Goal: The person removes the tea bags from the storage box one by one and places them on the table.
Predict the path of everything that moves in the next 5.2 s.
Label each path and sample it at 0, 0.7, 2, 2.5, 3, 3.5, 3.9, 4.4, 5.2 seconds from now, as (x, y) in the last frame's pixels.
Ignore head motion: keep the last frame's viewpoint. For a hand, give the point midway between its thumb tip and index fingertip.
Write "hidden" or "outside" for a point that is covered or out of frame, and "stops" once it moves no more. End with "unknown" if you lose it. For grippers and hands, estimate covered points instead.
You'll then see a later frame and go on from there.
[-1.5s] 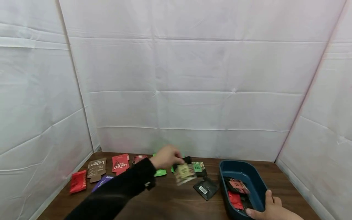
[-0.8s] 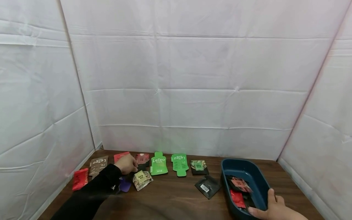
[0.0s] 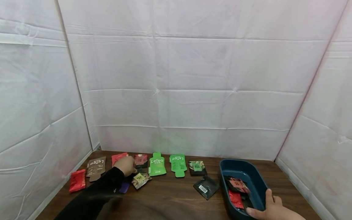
red and black tea bag: (236, 185) (236, 185) (236, 185) (247, 189) (246, 189) (194, 172) (166, 185) stops
left hand: (138, 169) (144, 166) (237, 192) (239, 192) (237, 180) (186, 166) (158, 181) (155, 179) (182, 173)

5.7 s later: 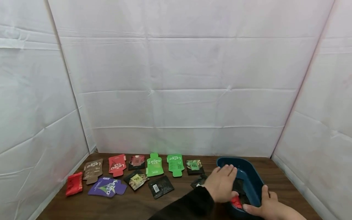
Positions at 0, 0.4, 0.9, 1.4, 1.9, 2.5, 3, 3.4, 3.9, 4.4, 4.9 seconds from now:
yellow and black tea bag: (238, 185) (238, 184) (238, 182) (238, 181) (192, 172) (184, 189) stops
left hand: (236, 178) (241, 184) (238, 192) (234, 178) (192, 163) (185, 179) (182, 179) (181, 175) (177, 166) (227, 170) (240, 199)

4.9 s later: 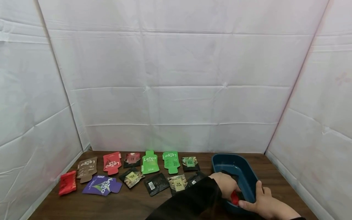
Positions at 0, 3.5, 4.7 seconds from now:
red foil tea packet: (234, 197) (58, 202) (58, 202)
left hand: (235, 195) (101, 196) (239, 177)

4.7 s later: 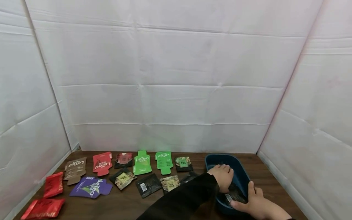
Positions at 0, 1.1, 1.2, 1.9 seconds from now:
left hand: (231, 178) (229, 187) (229, 187) (215, 169)

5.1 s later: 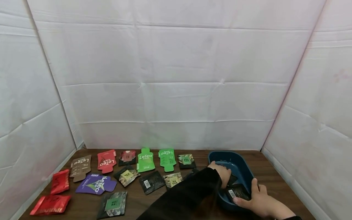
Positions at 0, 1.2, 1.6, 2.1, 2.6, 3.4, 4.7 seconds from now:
yellow and black tea bag: (232, 180) (229, 164) (184, 167) (138, 205) (141, 212) (140, 208) (137, 206)
left hand: (228, 176) (221, 160) (179, 161) (138, 191) (136, 199) (136, 193) unknown

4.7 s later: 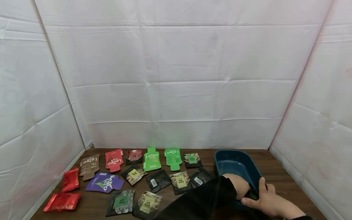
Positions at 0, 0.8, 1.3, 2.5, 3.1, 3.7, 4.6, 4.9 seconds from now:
red and black tea bag: hidden (250, 191) (234, 166) (89, 207) (95, 206) stops
red and black tea bag: hidden hidden (240, 193) (240, 193) (240, 193) (240, 193) (247, 196) (248, 197)

